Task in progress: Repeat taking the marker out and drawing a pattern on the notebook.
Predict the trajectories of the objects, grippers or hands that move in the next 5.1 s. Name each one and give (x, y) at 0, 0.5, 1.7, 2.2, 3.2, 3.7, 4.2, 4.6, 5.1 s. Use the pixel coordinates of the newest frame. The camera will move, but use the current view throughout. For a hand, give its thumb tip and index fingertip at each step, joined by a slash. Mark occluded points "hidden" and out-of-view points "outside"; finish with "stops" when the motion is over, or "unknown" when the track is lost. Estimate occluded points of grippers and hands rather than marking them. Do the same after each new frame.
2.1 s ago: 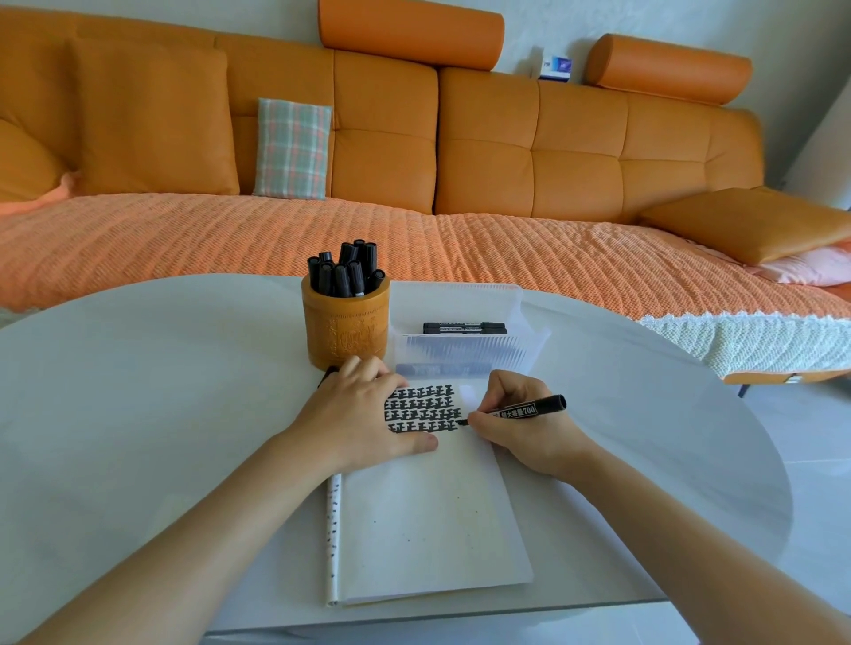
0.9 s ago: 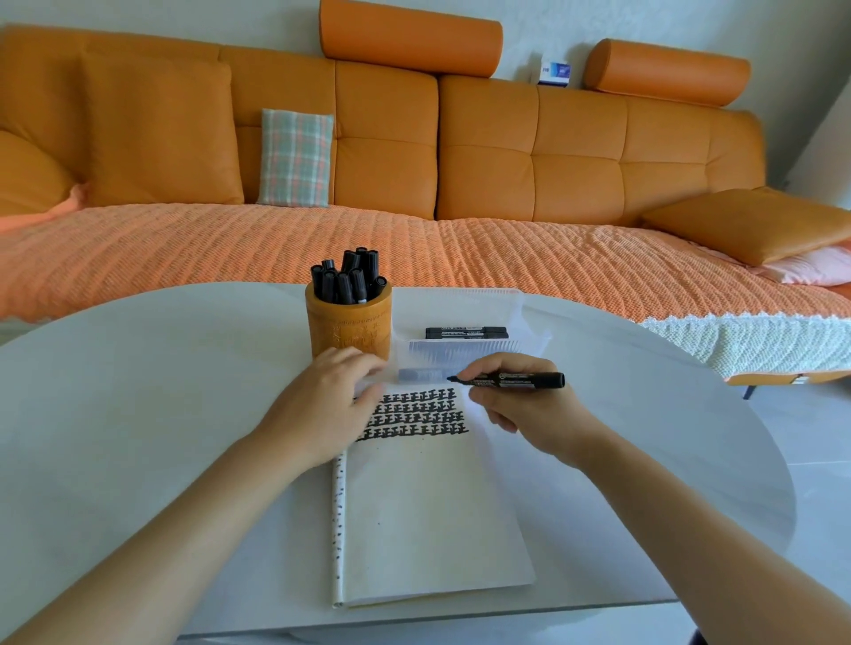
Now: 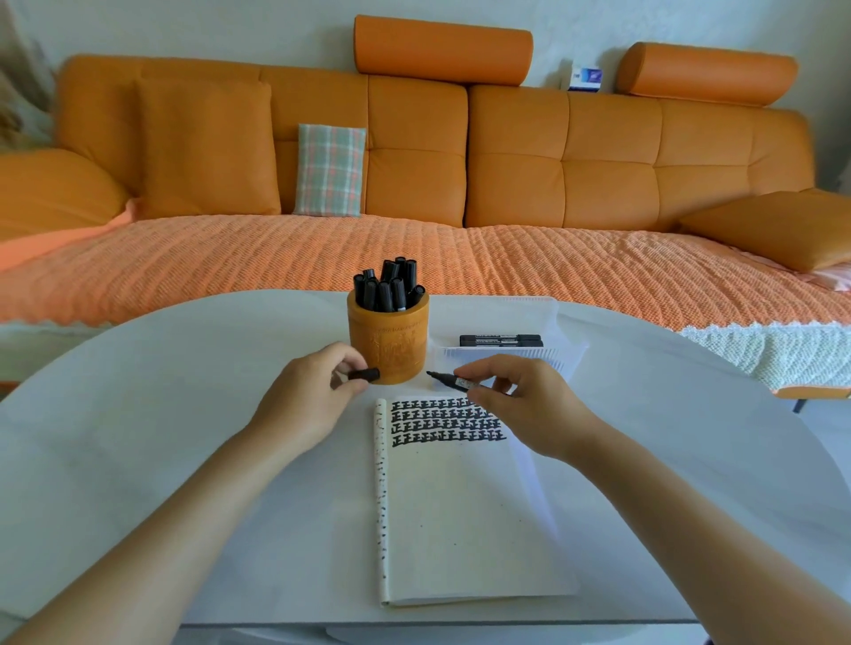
black marker: (465, 386) (464, 386) (447, 401) (432, 401) (442, 244) (404, 263) hidden hidden hidden
black marker cap: (364, 375) (374, 374) (408, 400) (412, 400) hidden hidden hidden hidden hidden
left hand: (364, 380)/(366, 370) (382, 379)/(386, 372) (406, 402)/(423, 391) (412, 401)/(415, 403) (383, 297)/(354, 249) (396, 299)/(376, 249) (395, 291)/(370, 222) (400, 285)/(399, 235) (409, 296)/(401, 239)
right hand: (471, 386)/(458, 373) (465, 382)/(447, 372) (453, 402)/(435, 390) (441, 399)/(438, 400) (441, 245)/(442, 234) (412, 274)/(401, 255) (427, 294)/(388, 251) (478, 313)/(452, 320) (449, 342)/(440, 349)

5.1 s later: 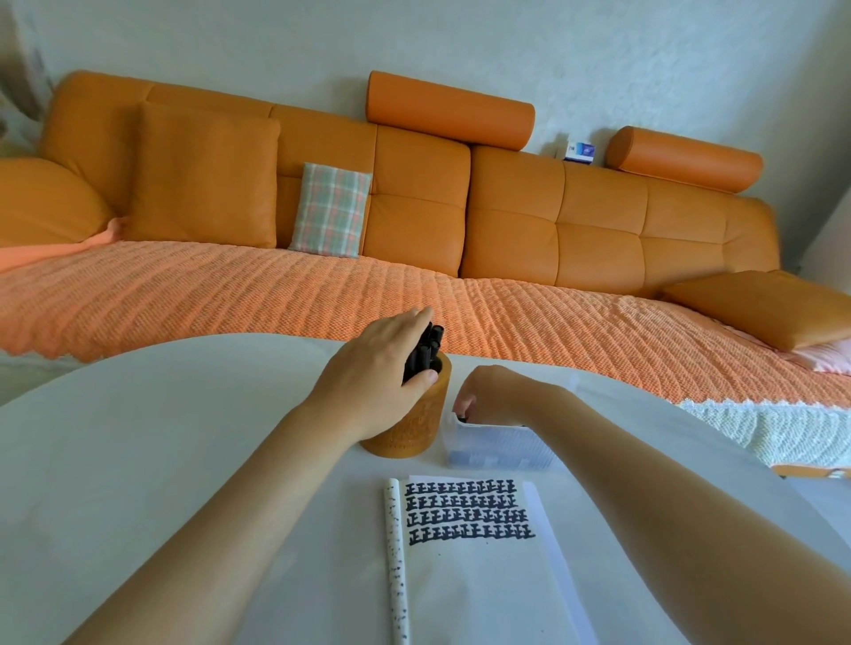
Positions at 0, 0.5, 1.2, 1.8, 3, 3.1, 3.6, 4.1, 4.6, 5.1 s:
black marker: hidden (507, 368) (478, 478) (463, 499) (446, 506) (459, 503) (476, 497) (488, 502) (487, 538) (482, 550)
black marker cap: hidden hidden (430, 477) (445, 501) (363, 498) (339, 497) (351, 518) hidden hidden hidden
left hand: (437, 366)/(431, 303) (431, 387)/(436, 356) (434, 477)/(436, 464) (450, 503)/(435, 508) (366, 497)/(357, 525) (348, 496)/(347, 514) (366, 509)/(381, 487) (431, 576)/(411, 468) (432, 583)/(409, 474) (433, 590)/(410, 474)
right hand: (466, 413)/(454, 417) (512, 365)/(509, 352) (518, 478)/(500, 460) (478, 501)/(494, 509) (469, 515)/(483, 517) (480, 510)/(479, 508) (501, 499)/(441, 481) (466, 499)/(440, 483) (434, 544)/(446, 547) (427, 560)/(446, 565)

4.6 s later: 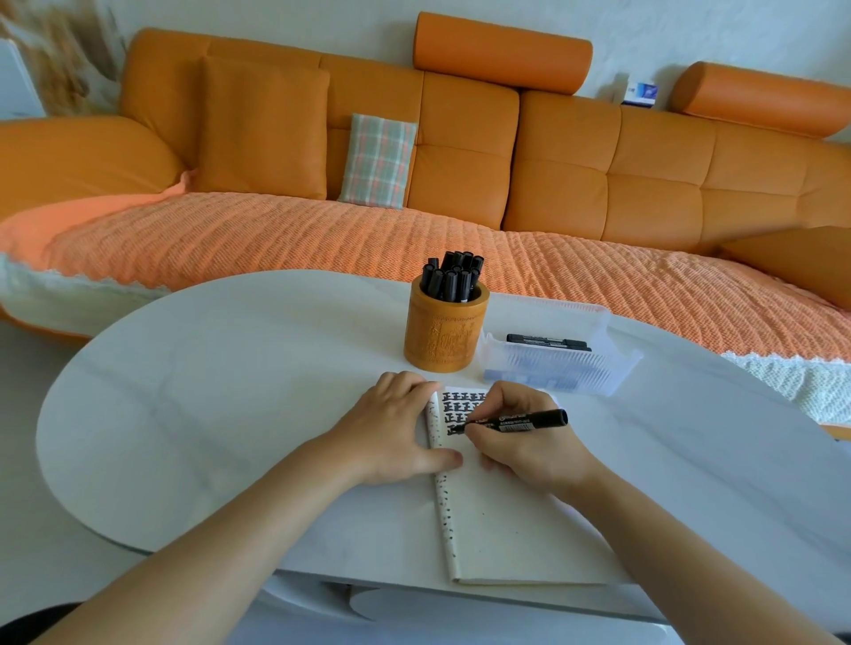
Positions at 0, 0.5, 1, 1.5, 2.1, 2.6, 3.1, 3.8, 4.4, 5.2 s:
black marker: (512, 423) (508, 433) (512, 436) (512, 437) (526, 410) (507, 406) (489, 401) (468, 404) (478, 384) (488, 248)
black marker cap: hidden hidden hidden hidden (409, 415) (397, 406) (420, 395) (454, 403) (452, 375) hidden
left hand: (465, 456)/(448, 378) (465, 458)/(449, 379) (466, 460)/(448, 378) (465, 461)/(447, 379) (449, 423)/(439, 372) (411, 408)/(409, 402) (432, 398)/(437, 392) (459, 406)/(450, 409) (466, 381)/(469, 366) (456, 313)/(431, 272)
right hand: (468, 426)/(477, 427) (462, 439)/(477, 441) (465, 443)/(479, 446) (463, 445)/(476, 448) (483, 410)/(483, 403) (495, 393)/(481, 383) (485, 404)/(474, 395) (475, 406)/(469, 402) (485, 385)/(470, 384) (480, 263)/(490, 225)

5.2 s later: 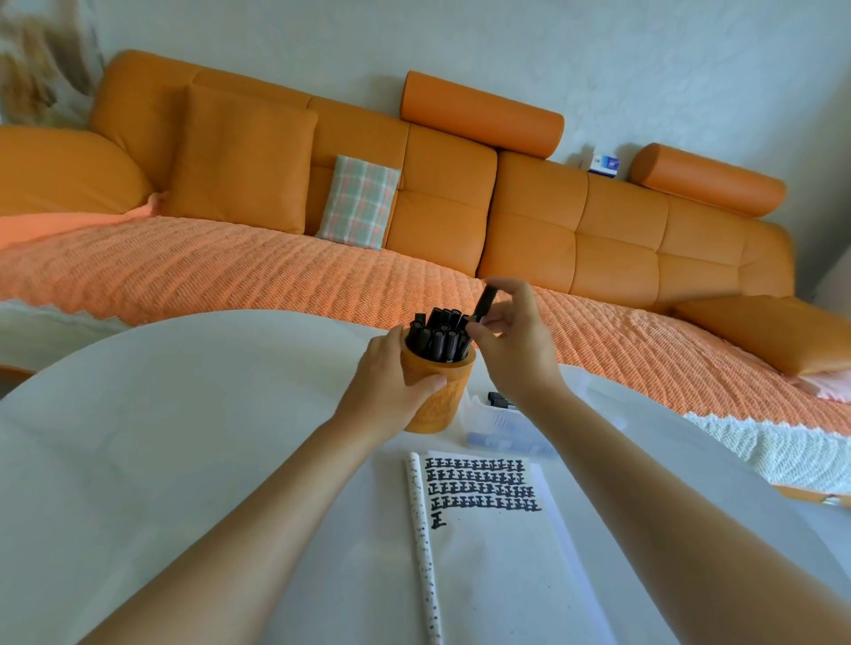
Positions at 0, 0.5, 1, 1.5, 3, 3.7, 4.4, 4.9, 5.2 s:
black marker: (480, 310) (466, 337) hidden hidden hidden hidden hidden hidden hidden
black marker: hidden hidden hidden hidden (476, 472) (476, 473) (496, 467) (506, 467) (530, 473)
black marker cap: hidden hidden hidden hidden (449, 467) (457, 469) (394, 450) (387, 470) hidden
left hand: (444, 375)/(419, 329) (444, 374)/(419, 331) (401, 407)/(388, 379) (402, 439)/(403, 424) (459, 478)/(462, 464) (465, 468)/(473, 471) (406, 451)/(410, 445) (412, 463)/(413, 444) (454, 523)/(435, 450)
right hand: (471, 325)/(483, 288) (472, 338)/(464, 313) (528, 395)/(501, 398) (498, 406)/(484, 404) (481, 473)/(469, 472) (488, 473)/(494, 477) (509, 468)/(497, 466) (517, 466)/(479, 446) (490, 475)/(489, 466)

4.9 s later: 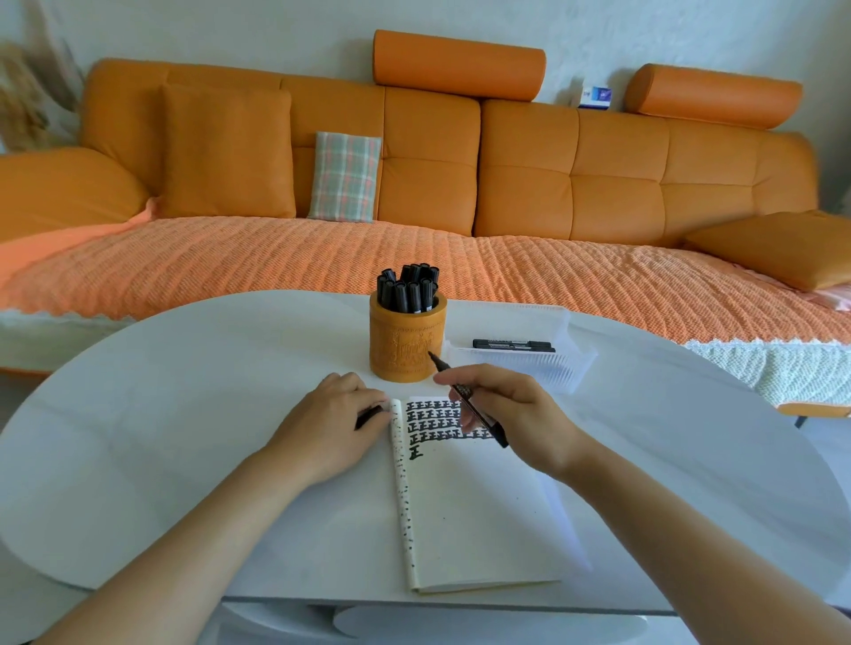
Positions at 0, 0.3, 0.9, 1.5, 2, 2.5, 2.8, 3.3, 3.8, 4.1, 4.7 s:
black marker: (468, 398) (486, 398) (482, 428) (481, 434) (484, 433) (482, 438) (487, 420) (475, 406) (458, 403) (445, 405) (437, 416)
black marker cap: (368, 415) hidden hidden hidden hidden hidden hidden (359, 419) (383, 395) (389, 401) (402, 413)
left hand: (388, 406)/(392, 391) (424, 450)/(412, 393) (430, 472)/(413, 391) (431, 471)/(415, 394) (431, 472)/(415, 394) (431, 471)/(415, 394) (430, 463)/(413, 391) (373, 420)/(369, 411) (394, 399)/(398, 393) (405, 407)/(408, 398) (420, 419)/(408, 419)
right hand: (481, 397)/(440, 381) (450, 404)/(448, 397) (437, 436)/(455, 440) (436, 442)/(458, 445) (438, 442)/(457, 447) (439, 449)/(454, 450) (446, 423)/(447, 417) (477, 392)/(444, 378) (459, 405)/(446, 395) (455, 405)/(440, 397) (440, 415)/(430, 407)

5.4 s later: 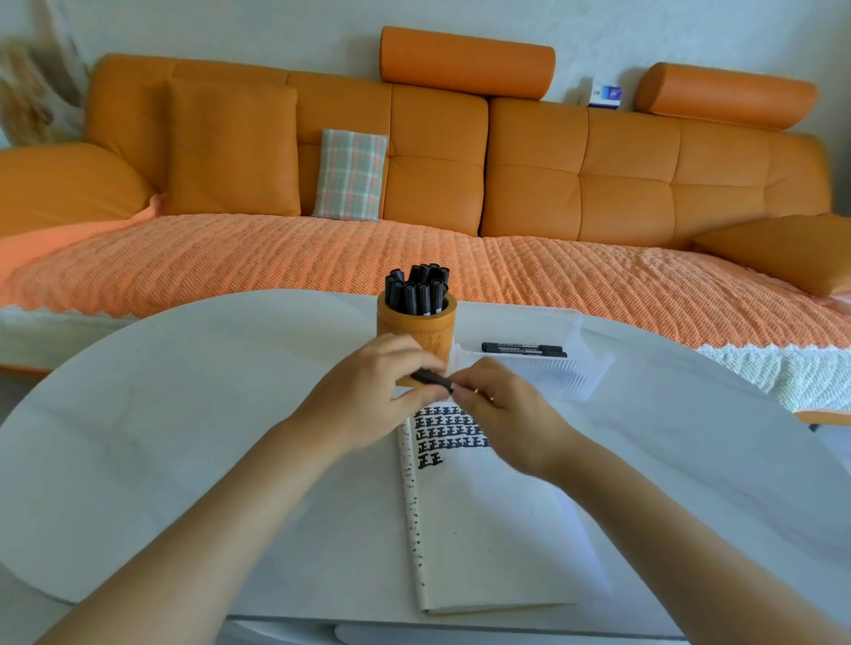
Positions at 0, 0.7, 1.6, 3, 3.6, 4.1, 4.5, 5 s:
black marker: (443, 382) (467, 263) hidden hidden hidden hidden hidden hidden
black marker: hidden hidden hidden (512, 302) (486, 383) (475, 400) (466, 403) (458, 407)
left hand: (446, 387)/(445, 366) (443, 298)/(412, 242) (452, 293)/(428, 240) (468, 318)/(471, 284) (458, 386)/(456, 375) (471, 400)/(465, 399) (459, 403)/(459, 416) (450, 408)/(446, 420)
right hand: (455, 385)/(442, 396) (461, 269)/(475, 224) (448, 287)/(440, 247) (533, 304)/(534, 291) (508, 392)/(503, 376) (484, 400)/(490, 408) (478, 402)/(489, 409) (470, 405)/(484, 414)

